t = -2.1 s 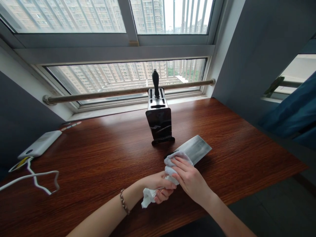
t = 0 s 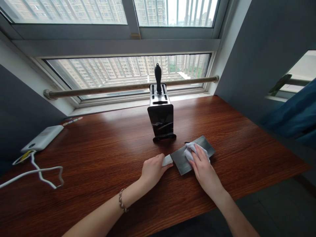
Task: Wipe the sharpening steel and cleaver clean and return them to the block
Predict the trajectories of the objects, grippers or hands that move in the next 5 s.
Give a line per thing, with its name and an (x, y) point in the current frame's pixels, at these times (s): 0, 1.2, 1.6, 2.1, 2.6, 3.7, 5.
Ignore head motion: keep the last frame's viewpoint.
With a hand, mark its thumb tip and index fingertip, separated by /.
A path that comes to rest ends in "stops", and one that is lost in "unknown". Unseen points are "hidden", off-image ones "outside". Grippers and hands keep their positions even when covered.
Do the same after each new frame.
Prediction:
white and black cloth: (195, 151) (192, 148) (207, 143) (217, 159) (198, 150) (191, 174) (213, 156)
right hand: (191, 161)/(189, 151) (194, 147)/(193, 149) (208, 141)/(207, 144) (216, 150)/(215, 153) (200, 155)/(198, 145) (195, 181)/(187, 176) (215, 151)/(217, 150)

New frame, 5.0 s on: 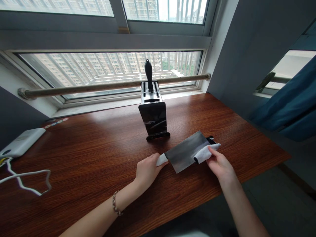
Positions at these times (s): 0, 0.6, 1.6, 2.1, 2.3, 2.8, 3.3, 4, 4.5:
white and black cloth: (206, 152) (180, 157) (214, 148) (186, 165) (186, 167) (208, 152) (236, 143) (190, 144) (206, 145)
left hand: (166, 161)/(158, 163) (164, 163)/(158, 164) (166, 162)/(158, 163) (172, 167)/(168, 185) (172, 169)/(169, 186) (174, 180)/(166, 190) (168, 189)/(161, 186) (166, 193)/(164, 186) (165, 195)/(161, 188)
right hand: (208, 147)/(209, 145) (179, 164)/(173, 155) (214, 142)/(214, 139) (192, 153)/(186, 151) (188, 156)/(189, 154) (208, 147)/(210, 145) (235, 145)/(233, 142) (187, 154)/(181, 145) (204, 142)/(201, 138)

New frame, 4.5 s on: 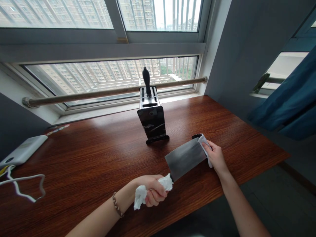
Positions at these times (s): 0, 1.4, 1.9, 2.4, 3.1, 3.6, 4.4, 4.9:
steel cleaver with tissue-wrapped handle: (181, 162) (179, 154) (182, 156) (179, 154) (179, 155) (180, 156) (185, 165) (186, 167)
white and black cloth: (204, 147) (192, 161) (191, 162) (200, 156) (192, 161) (213, 145) stops
left hand: (164, 197)/(161, 191) (165, 191)/(163, 188) (168, 196)/(158, 192) (167, 193)/(161, 188) (168, 193)/(161, 189) (168, 195)/(158, 190) (167, 202)/(157, 195) (168, 203)/(157, 195)
right hand: (202, 143)/(200, 140) (194, 159)/(195, 156) (190, 158)/(191, 155) (199, 151)/(200, 149) (186, 158)/(186, 154) (207, 143)/(210, 141) (214, 147)/(211, 143) (211, 146)/(209, 143)

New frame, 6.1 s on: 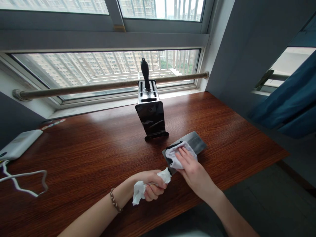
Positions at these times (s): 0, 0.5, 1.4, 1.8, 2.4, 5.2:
steel cleaver with tissue-wrapped handle: (180, 155) (177, 158) (177, 159) (178, 157) (180, 155) (141, 183)
white and black cloth: (180, 153) (195, 141) (188, 145) (199, 139) (207, 150) hidden
left hand: (164, 189)/(160, 185) (164, 191)/(159, 186) (164, 191)/(159, 186) (164, 193)/(158, 186) (165, 193)/(156, 187) (87, 168)/(73, 191)
right hand: (180, 167)/(175, 153) (193, 149)/(190, 139) (188, 153)/(183, 143) (202, 143)/(200, 136) (210, 142)/(202, 139) unknown

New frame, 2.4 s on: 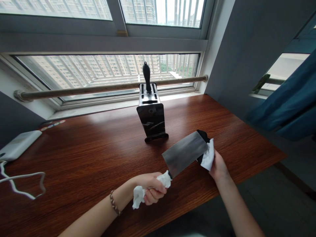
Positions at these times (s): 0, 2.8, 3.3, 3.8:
steel cleaver with tissue-wrapped handle: (180, 157) (144, 185) (90, 146) (88, 49)
white and black cloth: (207, 152) hidden (198, 160) (197, 159)
left hand: (165, 194)/(157, 189) (91, 167)/(77, 190) outside outside

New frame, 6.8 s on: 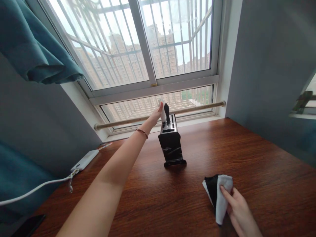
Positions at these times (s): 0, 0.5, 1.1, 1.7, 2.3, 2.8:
white and black cloth: (218, 194) (237, 175) (211, 173) (214, 173) stops
black knife block: (171, 143) (171, 143) (171, 143) (171, 143) (171, 143) (178, 137)
left hand: (162, 102)/(165, 109) (147, 123)/(149, 121) (209, 177)/(207, 175) (222, 202)/(221, 204) (175, 164)/(163, 156) (186, 174)/(176, 153)
right hand: (221, 185)/(220, 183) (250, 169)/(237, 161) (221, 166)/(213, 159) (200, 170)/(202, 159) (178, 158)/(188, 144) (174, 148)/(195, 136)

